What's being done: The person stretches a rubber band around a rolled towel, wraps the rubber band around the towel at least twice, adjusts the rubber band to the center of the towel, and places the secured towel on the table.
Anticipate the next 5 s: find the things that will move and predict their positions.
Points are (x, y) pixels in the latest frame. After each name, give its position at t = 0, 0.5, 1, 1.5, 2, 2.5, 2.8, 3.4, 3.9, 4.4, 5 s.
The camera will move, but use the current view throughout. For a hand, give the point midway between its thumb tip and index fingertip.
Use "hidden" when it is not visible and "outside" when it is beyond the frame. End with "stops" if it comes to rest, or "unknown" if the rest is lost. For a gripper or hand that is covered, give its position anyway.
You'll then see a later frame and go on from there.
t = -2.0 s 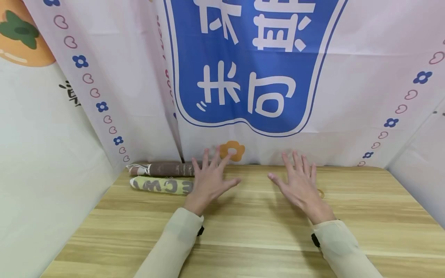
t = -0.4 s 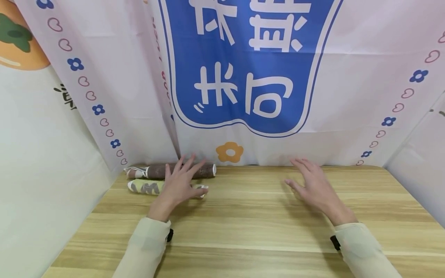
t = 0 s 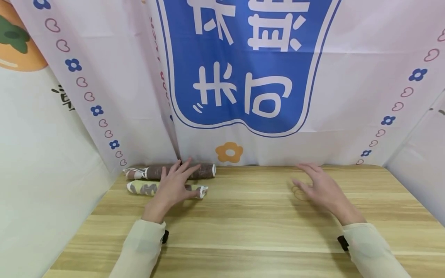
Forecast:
yellow and gray rolled towel: (165, 189) (165, 189) (166, 189) (167, 189) (167, 189) (170, 189) (172, 188) (184, 189) (205, 187) (212, 190) (221, 193)
thin yellow rubber band: (298, 189) (298, 189) (298, 189) (300, 190) (301, 190) (304, 186) (301, 176) (300, 167) (286, 172) (266, 178) (265, 182)
left hand: (194, 179) (192, 183) (191, 189) (190, 189) (191, 189) (193, 187) (195, 185) (208, 182) (227, 181) (235, 182) (245, 182)
right hand: (289, 173) (296, 182) (297, 192) (299, 194) (300, 194) (301, 183) (297, 172) (295, 164) (280, 165) (262, 166) (254, 171)

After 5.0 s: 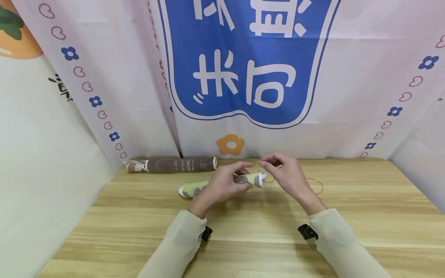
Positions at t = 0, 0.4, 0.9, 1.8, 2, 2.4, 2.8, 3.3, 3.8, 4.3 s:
yellow and gray rolled towel: (222, 185) (223, 185) (216, 181) (211, 179) (214, 179) (215, 177) (211, 180) stops
thin yellow rubber band: (266, 175) (259, 172) (253, 169) (247, 166) (249, 167) (248, 168) (245, 168) (241, 166) (244, 165) (242, 163)
left hand: (246, 175) (247, 174) (241, 167) (233, 160) (235, 160) (234, 158) (232, 158) (230, 157) (228, 157) (227, 155)
right hand: (255, 163) (252, 167) (251, 171) (248, 174) (247, 176) (248, 179) (237, 187) (231, 173) (239, 162) (238, 170)

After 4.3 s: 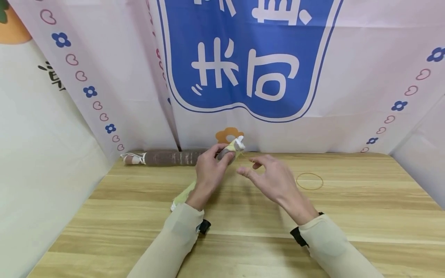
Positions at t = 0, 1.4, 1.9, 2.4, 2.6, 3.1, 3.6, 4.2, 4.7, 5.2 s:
yellow and gray rolled towel: (207, 176) (216, 175) (213, 175) (217, 177) (218, 179) (218, 178) (221, 175) (220, 171) (227, 173) (226, 171)
thin yellow rubber band: (241, 158) (250, 160) (252, 165) (257, 169) (256, 171) (253, 174) (254, 167) (250, 157) (255, 163) (257, 161)
left hand: (226, 150) (236, 157) (238, 164) (247, 169) (252, 170) (242, 169) (243, 161) (238, 154) (246, 156) (244, 154)
right hand: (237, 165) (245, 158) (244, 160) (244, 168) (245, 170) (247, 172) (249, 165) (250, 160) (257, 164) (259, 176)

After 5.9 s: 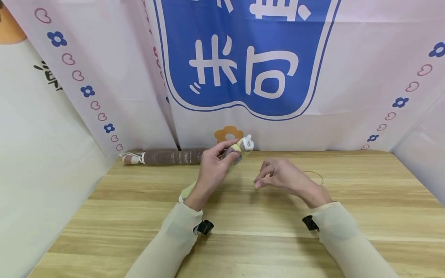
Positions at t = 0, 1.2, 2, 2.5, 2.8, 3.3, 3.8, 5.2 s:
thin yellow rubber band: (247, 160) (236, 155) (237, 156) (239, 155) (242, 154) (248, 153) (248, 156) (251, 162)
left hand: (232, 147) (225, 145) (222, 144) (224, 145) (230, 146) (235, 148) (236, 152) (239, 161)
right hand: (249, 184) (231, 169) (237, 158) (238, 159) (242, 159) stops

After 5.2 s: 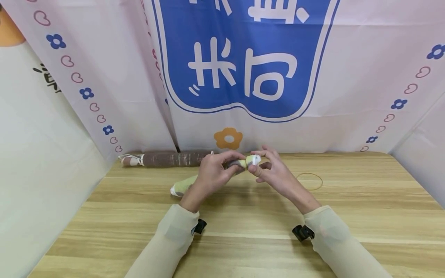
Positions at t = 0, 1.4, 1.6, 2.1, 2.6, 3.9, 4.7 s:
thin yellow rubber band: (250, 164) (254, 171) (252, 173) (252, 171) (250, 166) (243, 157) (247, 159)
left hand: (238, 163) (247, 167) (246, 170) (242, 168) (240, 163) (234, 155) (238, 157)
right hand: (244, 159) (242, 174) (241, 176) (241, 174) (241, 167) (242, 163) (240, 170)

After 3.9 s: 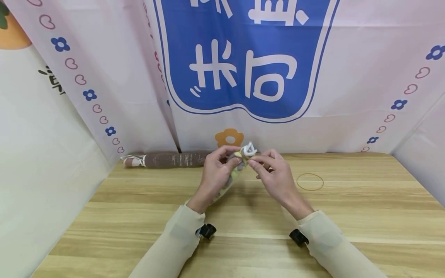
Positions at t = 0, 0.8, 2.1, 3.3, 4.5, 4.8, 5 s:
yellow and gray rolled towel: (222, 180) (222, 182) (226, 185) (250, 188) (256, 193) (255, 197) (255, 199)
thin yellow rubber band: (244, 158) (248, 159) (251, 155) (254, 146) (253, 147) (252, 150) (251, 151)
left hand: (235, 155) (239, 158) (245, 153) (246, 147) stops
right hand: (243, 163) (241, 170) (250, 162) (253, 149) (252, 152) (251, 156) (250, 157)

